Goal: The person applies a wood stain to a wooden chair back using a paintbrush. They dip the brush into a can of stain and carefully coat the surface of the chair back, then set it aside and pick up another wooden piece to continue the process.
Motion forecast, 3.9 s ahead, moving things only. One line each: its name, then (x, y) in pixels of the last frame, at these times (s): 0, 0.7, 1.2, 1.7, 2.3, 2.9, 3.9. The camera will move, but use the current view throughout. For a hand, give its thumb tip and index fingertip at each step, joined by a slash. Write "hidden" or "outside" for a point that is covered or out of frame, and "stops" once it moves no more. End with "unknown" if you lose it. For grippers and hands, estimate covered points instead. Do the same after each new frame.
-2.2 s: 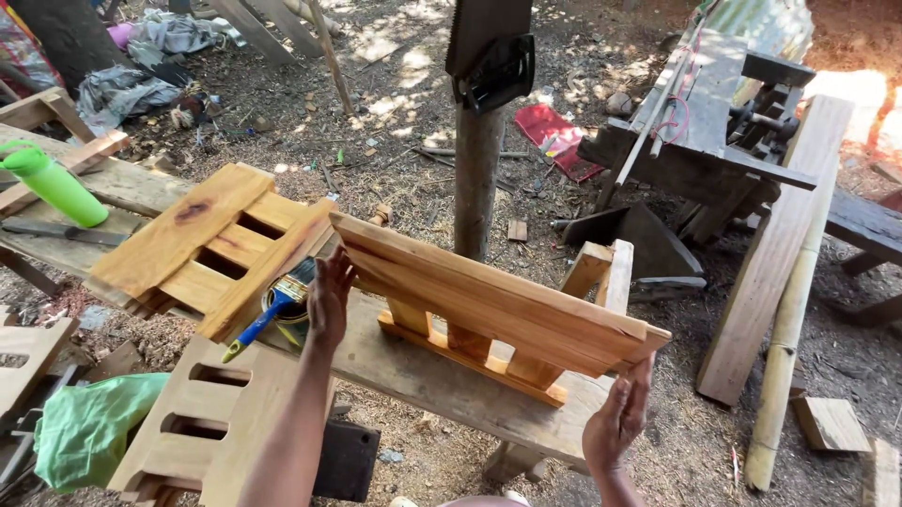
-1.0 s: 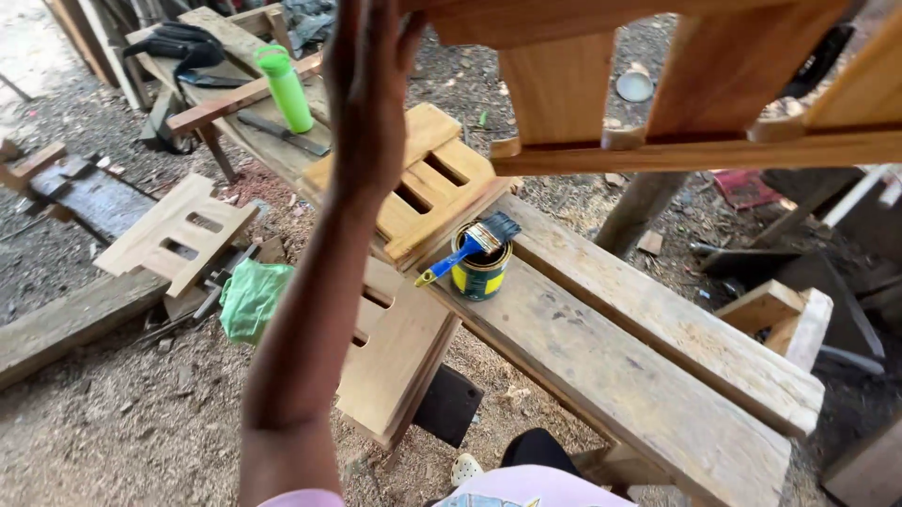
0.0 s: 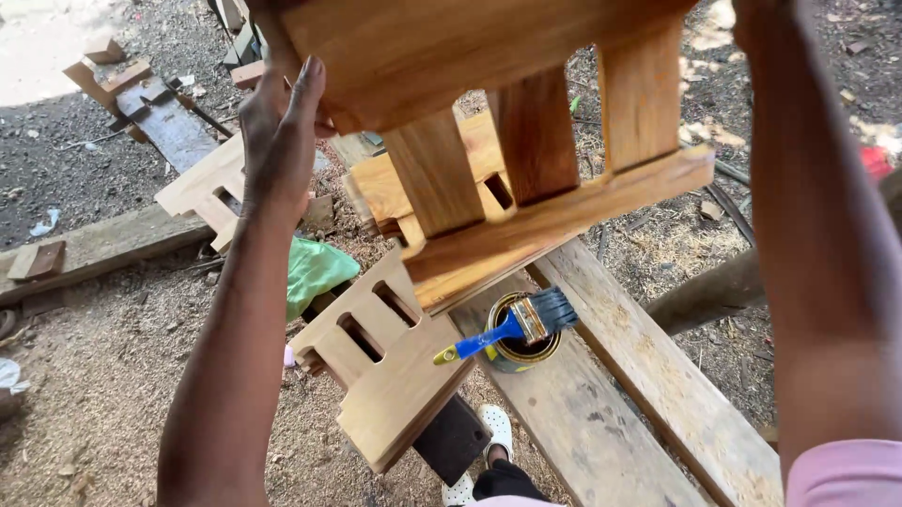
stained wooden chair back: (524, 99) (486, 191) (483, 189) (481, 192) (484, 194) (485, 192) (451, 188)
left hand: (318, 71)/(272, 53) (353, 143)/(358, 193) (362, 153)/(362, 204) (366, 158)/(364, 203) (373, 164)/(358, 200) (377, 166)/(358, 192) outside/(221, 495)
right hand: outside (554, 79)/(555, 93) (539, 89)/(539, 110) (536, 90)/(535, 112) (536, 95)/(550, 117) (539, 91)/(546, 112) (780, 484)/(771, 462)

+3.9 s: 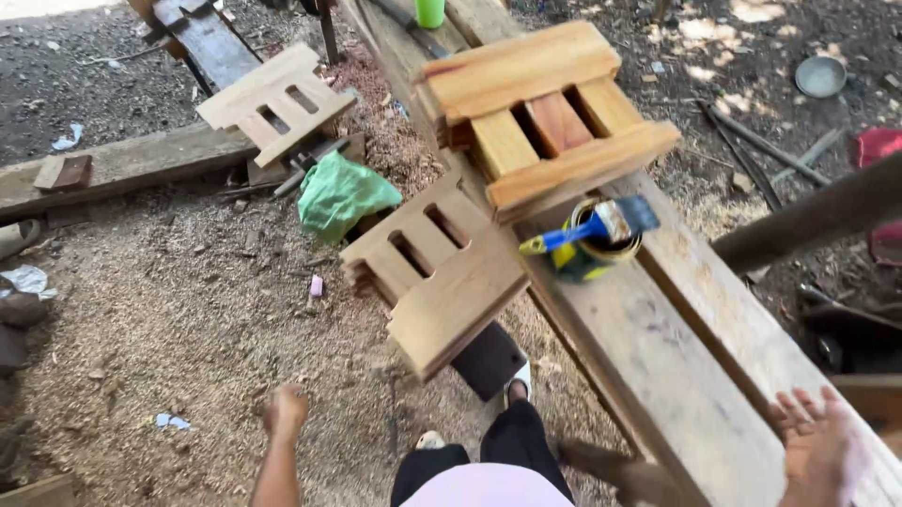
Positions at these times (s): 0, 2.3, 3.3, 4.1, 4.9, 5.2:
pale unfinished wooden chair back: (438, 261) (377, 296) (194, 417) (212, 423) (210, 427) (214, 418)
left hand: (299, 397)/(296, 386) (369, 319)/(343, 336) (166, 473)/(165, 449) (199, 453)/(146, 436) (276, 491)/(237, 460) (209, 490)/(142, 480)
right hand: (833, 401)/(822, 387) (551, 454)/(550, 438) (194, 443)/(212, 410) (197, 439)/(222, 414) (184, 448)/(210, 425) (191, 453)/(223, 431)

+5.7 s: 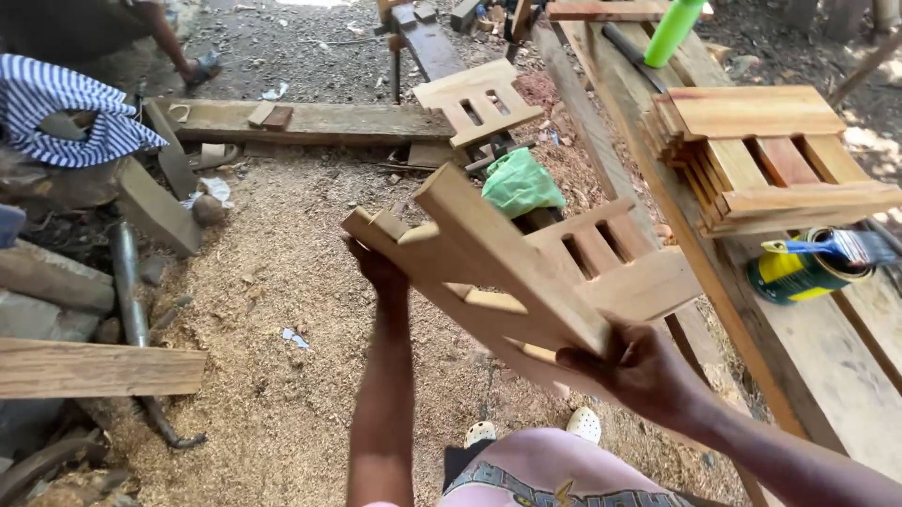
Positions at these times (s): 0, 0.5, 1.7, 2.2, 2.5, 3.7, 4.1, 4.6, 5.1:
pale unfinished wooden chair back: (500, 317) (490, 354) (589, 345) (784, 485) outside outside outside outside outside
blue-handled paintbrush: (829, 248) (829, 248) (829, 248) (829, 248) (829, 248) (829, 248) (829, 248) (829, 248) (841, 283)
left hand: (479, 347)/(446, 295) (420, 321)/(412, 251) (493, 338)/(505, 335) (579, 356)/(587, 380) (688, 464)/(682, 494) outside outside (799, 301)/(777, 267) (839, 269)/(840, 264)
right hand: (563, 358)/(575, 348) (554, 431)/(516, 389) (633, 363)/(639, 354) outside/(861, 478) outside outside outside outside outside

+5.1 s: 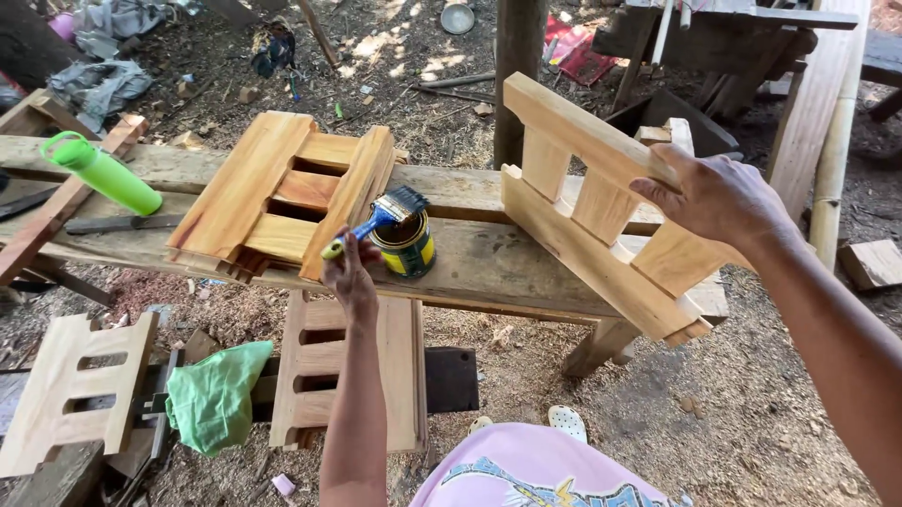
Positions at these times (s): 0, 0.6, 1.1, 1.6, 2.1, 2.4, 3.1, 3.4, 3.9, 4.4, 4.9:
blue-handled paintbrush: (376, 221) (379, 203) (359, 181) (383, 197) (383, 202) (378, 192) (372, 182) (377, 183) (367, 202) (361, 208) (346, 209)
left hand: (349, 237)/(350, 225) (362, 172)/(357, 181) (344, 151)/(340, 164) (380, 173)/(375, 180) (387, 184)/(381, 189) (377, 166)/(372, 175) (380, 168)/(370, 170) (383, 171)/(372, 167) (365, 174)/(358, 180) (348, 177)/(347, 184) (309, 184)/(315, 192)
right hand: (632, 188)/(658, 149) (634, 197)/(662, 154) (643, 220)/(668, 174) (637, 227)/(664, 179) (634, 232)/(661, 177) (635, 231)/(662, 181) (622, 215)/(657, 160) (618, 206)/(657, 155) (638, 172)/(655, 148) (648, 168)/(662, 149) (653, 154)/(671, 153)

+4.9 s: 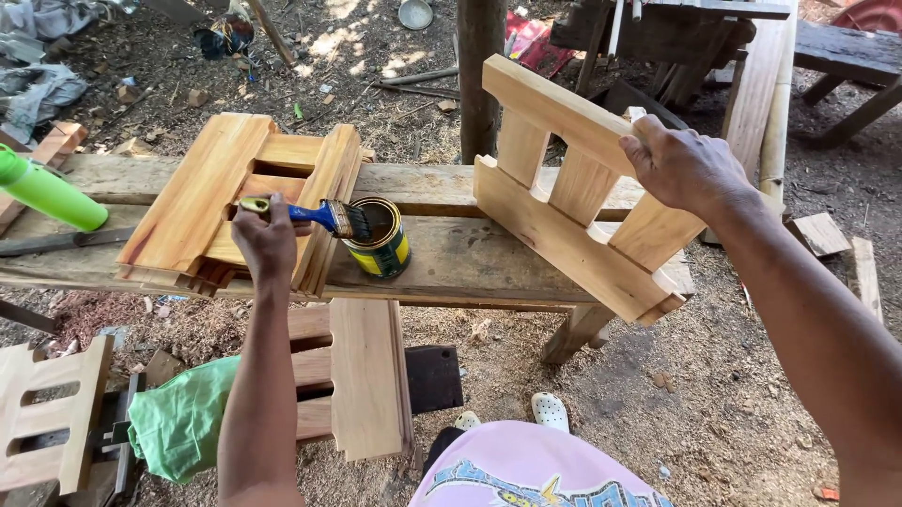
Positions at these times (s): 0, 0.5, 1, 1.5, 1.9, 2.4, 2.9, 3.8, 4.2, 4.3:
pale unfinished wooden chair back: (579, 193) (586, 187) (608, 179) (609, 165) (592, 171) (582, 170) stops
blue-handled paintbrush: (318, 215) (313, 225) (522, 254) (459, 174) (461, 107) (463, 82) (447, 101) (447, 102) stops
left hand: (278, 192)/(285, 199) (254, 224)/(257, 239) (494, 263)/(492, 258) (441, 179)/(433, 175) (439, 80)/(434, 84) (454, 53)/(446, 54) (437, 73)/(433, 81) (434, 75)/(430, 79) stops
right hand: (625, 143)/(642, 142) (630, 137)/(654, 127) (658, 145)/(684, 104) (654, 140)/(682, 100) (626, 155)/(655, 108) (617, 164)/(651, 120) (620, 166)/(649, 114) (634, 161)/(659, 107) (629, 163)/(655, 110) (627, 165)/(655, 111)

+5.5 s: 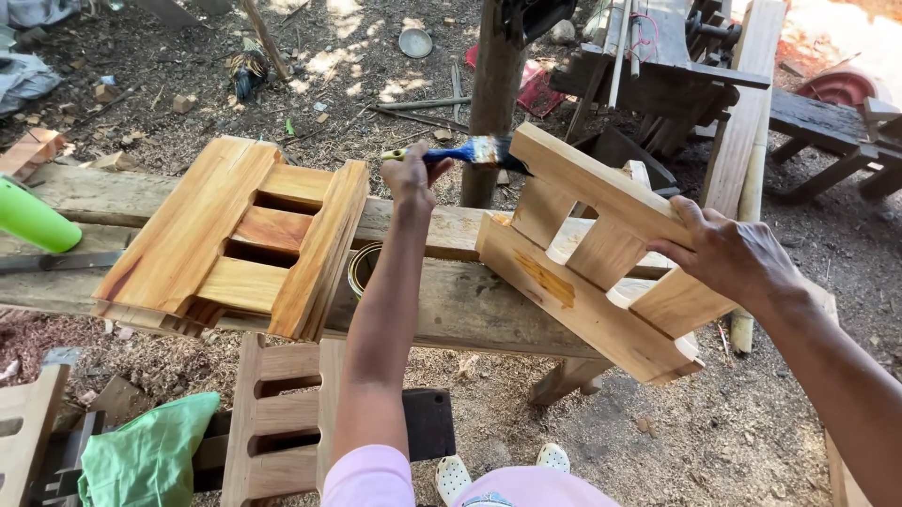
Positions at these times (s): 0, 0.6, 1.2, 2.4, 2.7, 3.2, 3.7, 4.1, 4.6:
pale unfinished wooden chair back: (603, 258) (623, 258) (654, 273) (666, 275) (654, 272) (632, 269) (623, 267) (626, 267) (636, 270)
blue-handled paintbrush: (461, 152) (489, 230) (594, 250) (595, 230) (567, 235) (554, 258) (467, 227) (500, 247) (472, 228)
left hand: (422, 140)/(423, 146) (473, 217)/(467, 217) (589, 256)/(586, 250) (595, 214)/(588, 214) (557, 210)/(550, 208) (547, 235)/(541, 235) (447, 211)/(442, 215) (476, 243)/(471, 246) (457, 221)/(454, 224)
right hand: (651, 252)/(678, 199) (665, 231)/(685, 205) (690, 225)/(695, 218) (696, 227)/(699, 223) (689, 226)/(696, 226) (681, 226)/(689, 219) (674, 230)/(683, 220) (676, 229)/(682, 214) (684, 228)/(688, 214)

